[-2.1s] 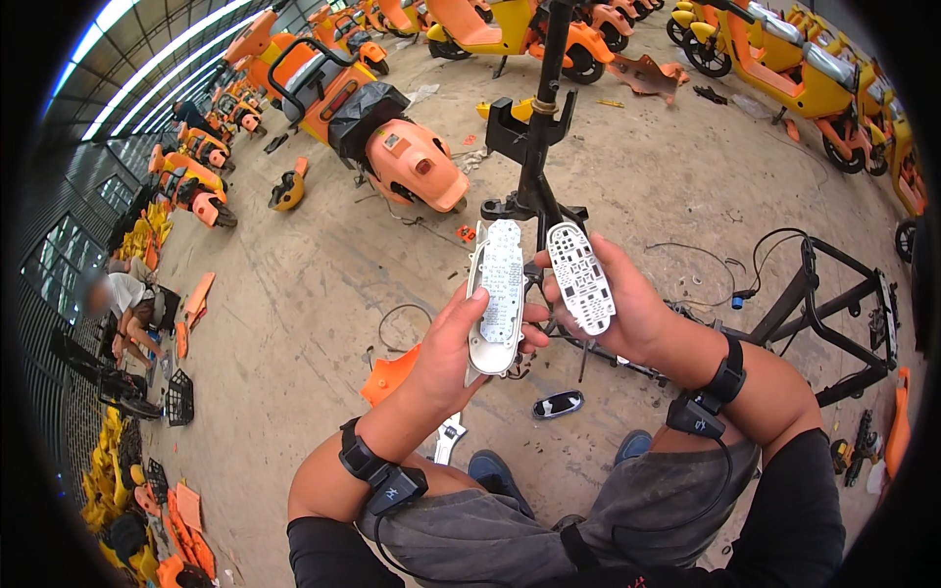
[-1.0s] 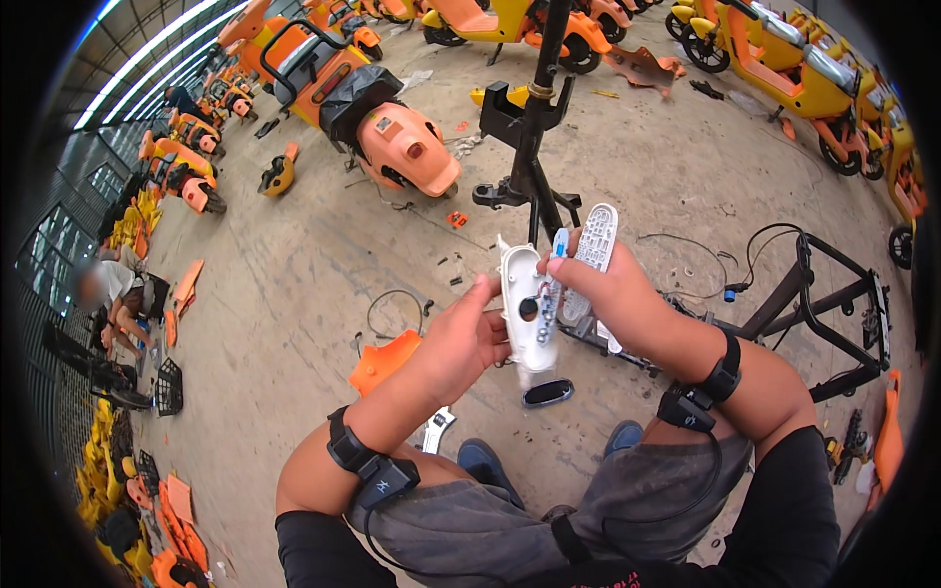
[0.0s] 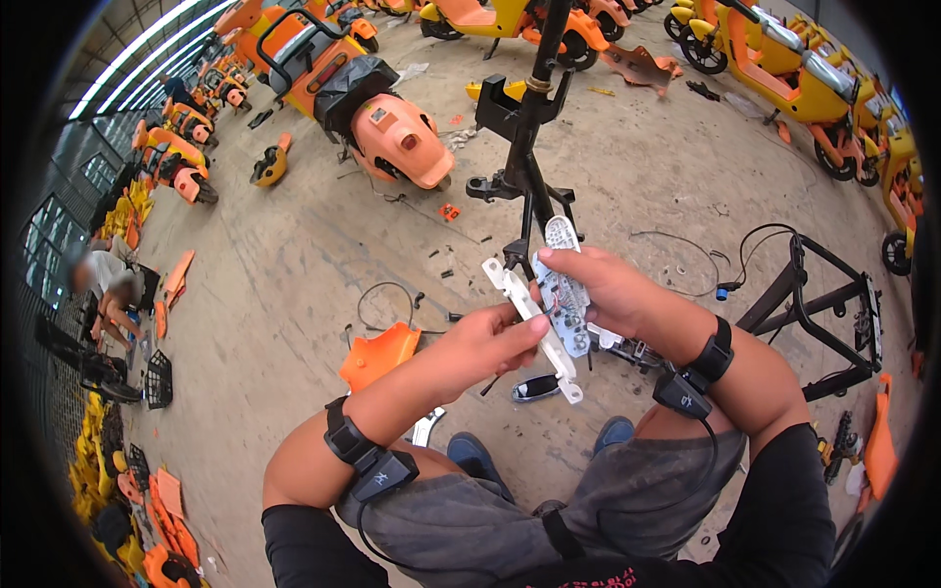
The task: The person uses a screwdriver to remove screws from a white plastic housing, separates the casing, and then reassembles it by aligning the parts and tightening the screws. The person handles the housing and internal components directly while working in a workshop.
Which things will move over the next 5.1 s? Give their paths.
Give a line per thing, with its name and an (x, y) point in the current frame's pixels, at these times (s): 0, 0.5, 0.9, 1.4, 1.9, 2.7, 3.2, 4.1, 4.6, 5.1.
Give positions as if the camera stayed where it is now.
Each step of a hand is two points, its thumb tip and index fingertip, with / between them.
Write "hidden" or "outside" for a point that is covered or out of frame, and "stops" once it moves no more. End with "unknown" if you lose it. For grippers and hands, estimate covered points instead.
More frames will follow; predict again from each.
white plastic housing: (532, 323) (480, 290) (471, 282) (474, 271) (470, 269) (487, 276) (514, 258) (503, 276) (487, 260) (474, 257)
oval circuit board with wires: (560, 301) (491, 268) (479, 261) (482, 252) (476, 249) (485, 255) (492, 255) (504, 255) (484, 232) (479, 224)
white perforated oval plate: (565, 247) (575, 288) (575, 344) (523, 372) (554, 403) (568, 397) stops
left hand: (544, 316)/(538, 327) (499, 276)/(492, 296) (493, 269)/(490, 289) (496, 264)/(496, 272) (485, 261)/(484, 268) (482, 259)/(515, 280) (504, 297)/(510, 300) (503, 287)/(508, 308) (483, 255)/(509, 299) (488, 264)/(487, 283)
right hand: (545, 249)/(538, 279) (566, 269)/(566, 298) (596, 359)/(601, 351) (551, 378)/(552, 368) (565, 394)/(567, 390) (522, 325)/(517, 269) (546, 268)/(548, 241) (536, 279)/(541, 264) (525, 272)/(527, 249) (521, 286)/(532, 268)

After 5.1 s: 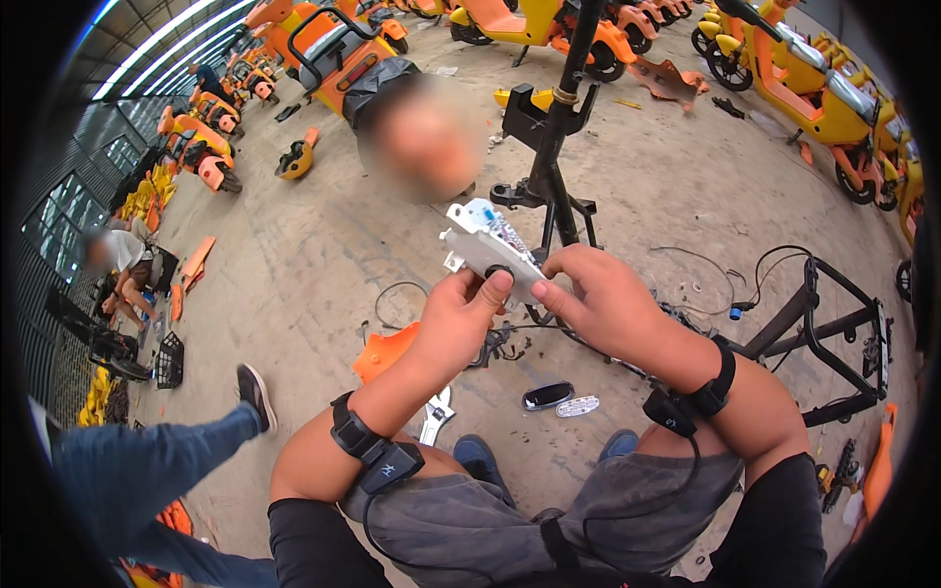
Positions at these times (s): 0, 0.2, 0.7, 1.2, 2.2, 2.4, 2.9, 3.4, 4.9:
white plastic housing: (496, 262) (510, 266) (525, 273) (529, 277) (528, 270) (516, 266) (516, 275) (505, 279) (521, 297)
oval circuit board with wires: (501, 231) (509, 225) (509, 231) (511, 240) (545, 236) (531, 228) (523, 239) (516, 254) (547, 269)
black-handled screwdriver: hidden hidden hidden (598, 302) (595, 306) (595, 307) hidden hidden (642, 292)
left hand: (508, 270)/(506, 288) (525, 282)/(521, 282) (520, 294)/(523, 292) (527, 309)/(528, 298) (538, 311)/(525, 290) (528, 314)/(522, 274) (536, 322)/(526, 277) (536, 317)/(531, 287) (515, 294)/(531, 274)
right hand: (538, 293)/(551, 276) (539, 299)/(544, 264) (550, 304)/(546, 263) (549, 315)/(545, 275) (549, 290)/(541, 267) (545, 304)/(536, 268) (548, 318)/(553, 293) (542, 320)/(543, 292) (661, 297)/(683, 267)

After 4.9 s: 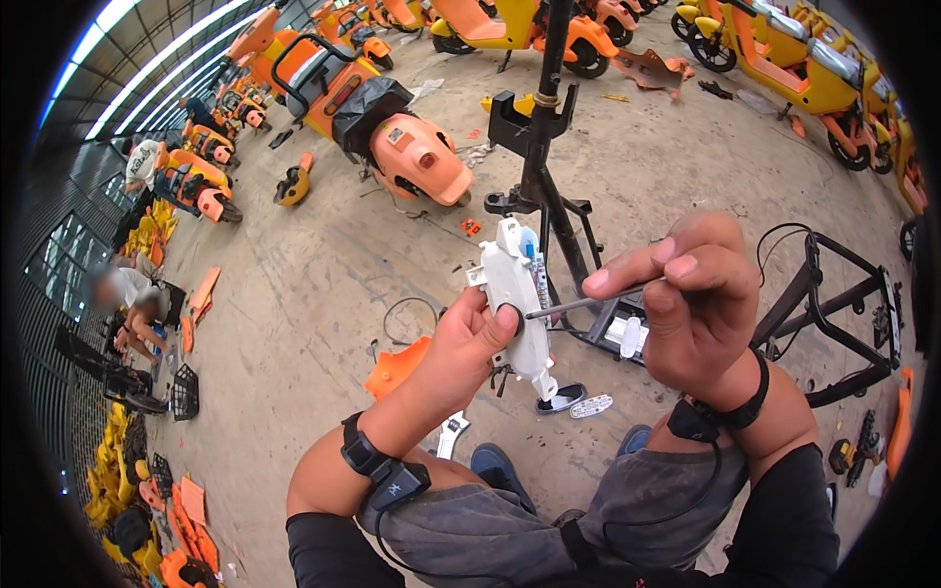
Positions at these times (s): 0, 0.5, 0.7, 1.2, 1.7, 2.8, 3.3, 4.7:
white plastic housing: (515, 306) (507, 303) (501, 296) (485, 283) (510, 278) (485, 270) (508, 291) (489, 276)
oval circuit board with wires: (538, 276) (526, 283) (517, 271) (502, 256) (516, 261) hidden hidden hidden
black-handled screwdriver: (625, 294) (607, 286) (641, 277) (571, 312) (571, 305) (609, 251) (561, 304) (617, 226)
left hand: (507, 305)/(525, 282) (490, 285)/(522, 284) (487, 292)/(511, 274) (488, 288)/(503, 261) (514, 300)/(449, 258) (491, 295)/(474, 285) (502, 327)/(488, 288) (502, 313)/(474, 288)
right hand: (646, 297)/(664, 265) (588, 297)/(608, 212) (638, 273)/(679, 188) (533, 329)/(546, 287) (548, 321)/(560, 299) (564, 252)/(570, 230) (514, 321)/(522, 278) (603, 242)/(597, 188)

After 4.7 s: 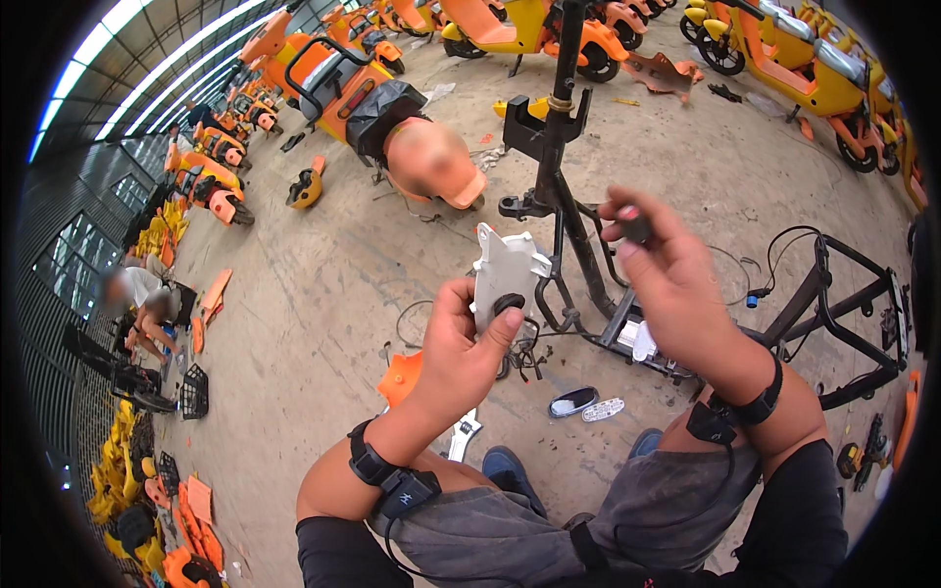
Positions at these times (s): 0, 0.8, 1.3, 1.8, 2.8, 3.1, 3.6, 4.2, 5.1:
white plastic housing: (507, 278) (527, 307) (533, 310) (538, 313) (517, 319) (510, 327) (530, 335) (518, 320) (529, 331)
oval circuit board with wires: hidden (492, 286) (494, 291) (496, 293) (473, 305) (468, 311) (487, 318) (469, 304) (482, 317)
black-handled screwdriver: (634, 229) (679, 319) (663, 308) (658, 292) (655, 303) (652, 309) (654, 352) (664, 326) (650, 346)
left hand: (520, 315)/(493, 290) (538, 340)/(501, 304) (545, 345)/(509, 309) (548, 349)/(511, 313) (537, 361)/(500, 320) (527, 360)/(485, 322) (535, 364)/(508, 332) (526, 350)/(489, 323) (531, 361)/(505, 330)
right hand: (620, 245)/(613, 192) (655, 338)/(669, 299) (666, 303)/(669, 288) (674, 263)/(673, 273) (657, 272)/(671, 280) (653, 282)/(668, 288) (630, 345)/(661, 350) (661, 318)/(688, 302) (630, 351)/(665, 336)

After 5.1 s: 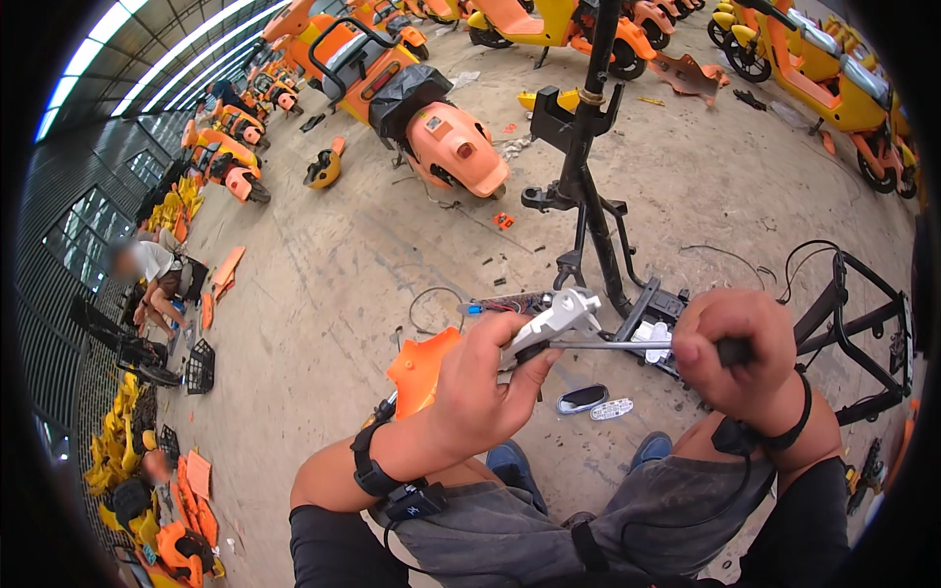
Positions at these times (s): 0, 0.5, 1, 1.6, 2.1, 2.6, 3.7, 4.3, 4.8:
white plastic housing: (553, 323) (558, 306) (569, 307) (579, 315) (576, 312) (577, 317) (560, 315) (551, 305) (560, 294)
oval circuit board with wires: (506, 306) (506, 292) (518, 294) (524, 296) (522, 294) (523, 296) (512, 301) (511, 288) (507, 283)
black-handled screwdriver: (676, 347) (676, 325) (676, 336) (674, 341) (676, 338) (676, 339) (636, 372) (680, 356) (702, 284)
left hand: (552, 354)/(529, 321) (554, 335)/(533, 302) (559, 339)/(547, 306) (558, 346)/(553, 313) (556, 345)/(548, 314) (560, 347)/(550, 317) (545, 349)/(537, 315) (549, 331)/(530, 304) (557, 325)/(540, 290)
right hand: (655, 350)/(692, 337) (660, 321)/(687, 315) (666, 329)/(694, 322) (667, 327)/(693, 326) (669, 326)/(693, 321) (666, 330)/(694, 323) (616, 381)/(647, 377) (670, 337)/(700, 308) (672, 273)/(674, 224)

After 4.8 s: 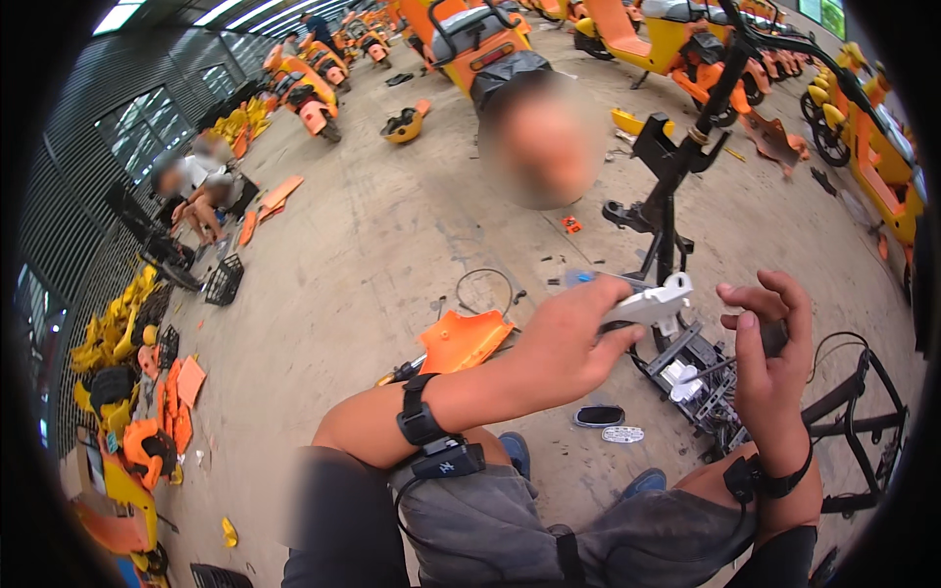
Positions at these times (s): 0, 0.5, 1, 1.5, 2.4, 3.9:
white plastic housing: (644, 306) (652, 322) (656, 315) (664, 312) (646, 320) (650, 329)
oval circuit board with wires: (600, 281) (594, 294) (608, 282) (624, 276) (609, 298) (610, 311)
black-handled screwdriver: (767, 332) (702, 338) (709, 331) (718, 329) (728, 314) (751, 338)
left hand: (633, 334)/(627, 297) (650, 354)/(639, 310) (646, 343)/(624, 280) (643, 339)/(621, 307) (632, 352)/(620, 323) (629, 362)/(621, 335)
right hand: (746, 315)/(759, 273) (674, 336)/(673, 314) (680, 323)/(684, 323) (690, 319)/(686, 316) (705, 307)/(712, 275) (765, 334)/(776, 318)

